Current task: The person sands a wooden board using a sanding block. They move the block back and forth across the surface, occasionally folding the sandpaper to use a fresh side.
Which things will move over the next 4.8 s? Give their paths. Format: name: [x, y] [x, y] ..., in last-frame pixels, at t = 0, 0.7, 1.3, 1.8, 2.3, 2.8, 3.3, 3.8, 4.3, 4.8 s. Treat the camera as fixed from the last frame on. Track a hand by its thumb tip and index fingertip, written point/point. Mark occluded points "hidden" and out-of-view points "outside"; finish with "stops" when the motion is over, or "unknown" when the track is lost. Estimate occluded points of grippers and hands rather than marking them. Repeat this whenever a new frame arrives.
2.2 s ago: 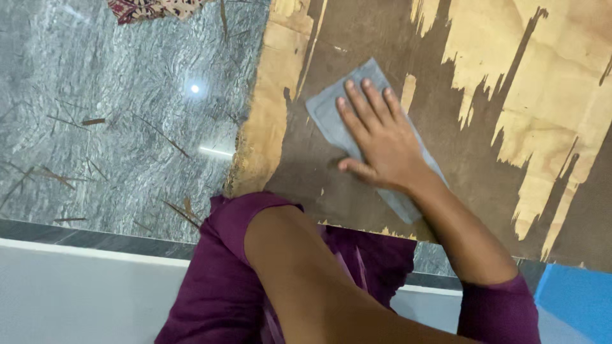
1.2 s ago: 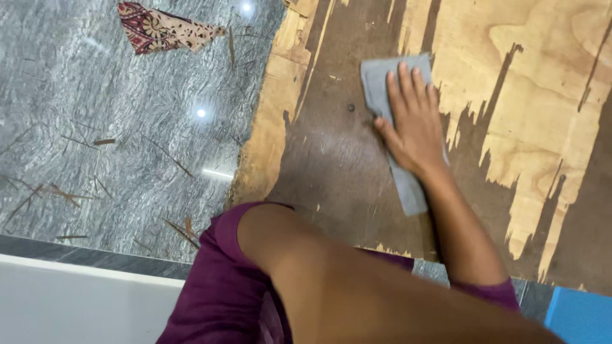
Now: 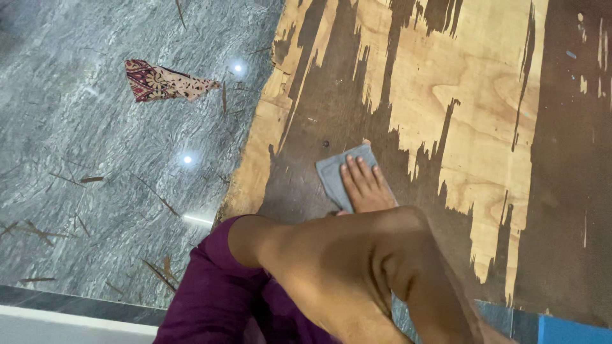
folded gray sandpaper sheet: [356, 186] [349, 119] [332, 226] [344, 100] [330, 203] [342, 146] [346, 147] [337, 143] [328, 130] [322, 177]
left hand: outside [349, 73]/[325, 34] [328, 72]/[321, 56] [282, 24]/[312, 31] [325, 63]/[325, 56] [326, 69]/[323, 62] [319, 54]/[324, 50] [321, 54]/[326, 51] [338, 79]/[336, 56] [323, 63]/[323, 55]
right hand: [334, 209]/[344, 164] [310, 99]/[323, 60] [297, 250]/[290, 200] [310, 82]/[320, 46] [295, 221]/[285, 173] [322, 161]/[317, 124] [322, 167]/[322, 125] [310, 144]/[312, 106] [299, 122]/[304, 87] [296, 189]/[282, 155]

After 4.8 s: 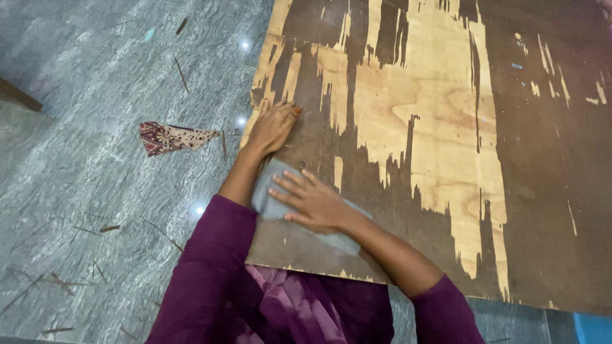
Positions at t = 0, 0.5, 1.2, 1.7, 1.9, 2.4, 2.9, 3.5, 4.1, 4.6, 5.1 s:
folded gray sandpaper sheet: [308, 205] [310, 185] [324, 129] [338, 160] [349, 162] [337, 159] [350, 158] [346, 179] [320, 192] [320, 188] [317, 192]
left hand: [296, 113]/[298, 109] [309, 172]/[304, 155] [324, 160]/[323, 129] [335, 141]/[335, 138] [337, 166]/[346, 143] [338, 137]/[336, 133] [329, 144]/[333, 136] [316, 188]/[320, 178] [301, 168]/[299, 149] [323, 211]/[324, 181] [307, 226]/[309, 202]
right hand: [285, 218]/[271, 191] [340, 206]/[339, 193] [358, 162]/[362, 152] [369, 163]/[370, 146] [376, 152]/[376, 143] [358, 181]/[361, 144] [399, 142]/[400, 142] [403, 216]/[399, 214] [373, 189]/[378, 189] [372, 192]/[366, 177] [367, 222]/[366, 218]

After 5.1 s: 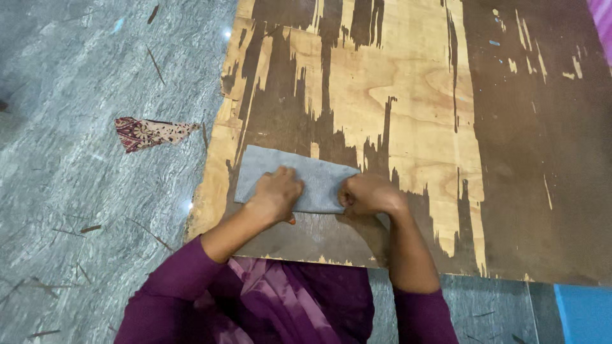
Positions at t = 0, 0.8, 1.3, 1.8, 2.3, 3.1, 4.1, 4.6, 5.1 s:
folded gray sandpaper sheet: [298, 182] [296, 172] [286, 116] [299, 188] [280, 124] [320, 154] [313, 147] [261, 185] [313, 187]
left hand: [290, 217]/[291, 192] [293, 178]/[292, 162] [287, 129]/[283, 103] [286, 178]/[285, 155] [248, 85]/[256, 89] [246, 86]/[258, 91] [238, 78]/[259, 88] stops
right hand: [350, 209]/[349, 205] [323, 182]/[321, 158] [291, 130]/[298, 103] [307, 190]/[318, 167] [257, 131]/[276, 96] [301, 136]/[329, 115] [291, 136]/[311, 105] [234, 192]/[236, 150] [289, 181]/[306, 143]

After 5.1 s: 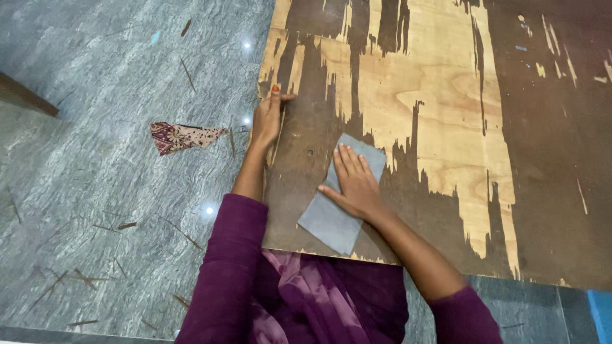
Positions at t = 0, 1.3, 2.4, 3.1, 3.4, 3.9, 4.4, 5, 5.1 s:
folded gray sandpaper sheet: [342, 194] [295, 155] [295, 180] [369, 213] [310, 223] [341, 185] [315, 203] [365, 197] [376, 214]
left hand: [274, 89]/[291, 98] [268, 87]/[292, 96] [279, 89]/[300, 100] [283, 90]/[301, 101] [287, 92]/[303, 102] [284, 93]/[302, 103] [290, 95]/[303, 103] [344, 160]/[336, 150] [362, 209]/[360, 192]
right hand: [320, 188]/[336, 150] [268, 153]/[279, 115] [269, 185]/[272, 144] [342, 211]/[359, 171] [284, 245]/[287, 195] [323, 174]/[332, 142] [294, 203]/[296, 169] [355, 176]/[370, 151] [364, 194]/[376, 167]

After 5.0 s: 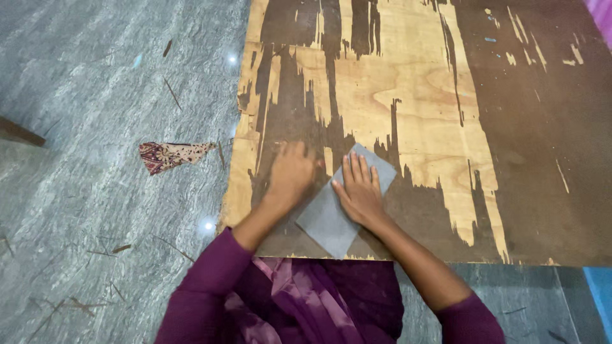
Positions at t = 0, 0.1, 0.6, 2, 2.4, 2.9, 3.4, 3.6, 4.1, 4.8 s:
folded gray sandpaper sheet: [346, 201] [357, 217] [308, 163] [282, 121] [292, 187] [281, 185] [314, 170] [333, 214] [280, 152] [320, 177]
left hand: [321, 167]/[312, 157] [342, 213]/[339, 197] [291, 160]/[283, 131] [277, 128]/[268, 105] [291, 205]/[282, 173] [274, 116]/[277, 111] [235, 102]/[253, 99] [237, 104]/[253, 99] [225, 99]/[250, 95] [226, 100]/[251, 96]
right hand: [335, 181]/[347, 155] [345, 198]/[355, 170] [312, 161]/[323, 135] [279, 121]/[292, 98] [294, 197]/[300, 168] [278, 176]/[281, 149] [318, 164]/[320, 137] [335, 206]/[336, 176] [266, 147]/[273, 117] [308, 173]/[307, 143]

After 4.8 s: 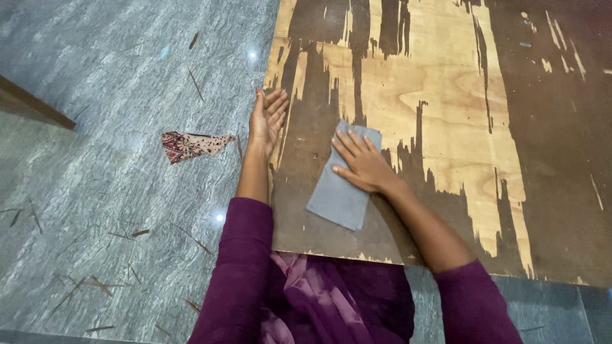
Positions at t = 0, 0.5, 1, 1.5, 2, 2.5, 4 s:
folded gray sandpaper sheet: [345, 175] [301, 186] [313, 216] [326, 152] [313, 214] [330, 147] [321, 218]
left hand: [257, 92]/[280, 90] [251, 89]/[277, 87] [250, 91]/[277, 87] [271, 93]/[286, 93] [293, 98]/[299, 99] [312, 130]/[306, 114] [290, 100]/[289, 94]
right hand: [334, 169]/[334, 139] [292, 190]/[281, 159] [304, 221]/[295, 188] [316, 144]/[322, 116] [299, 211]/[301, 175] [317, 135]/[335, 111] [308, 226]/[312, 183]

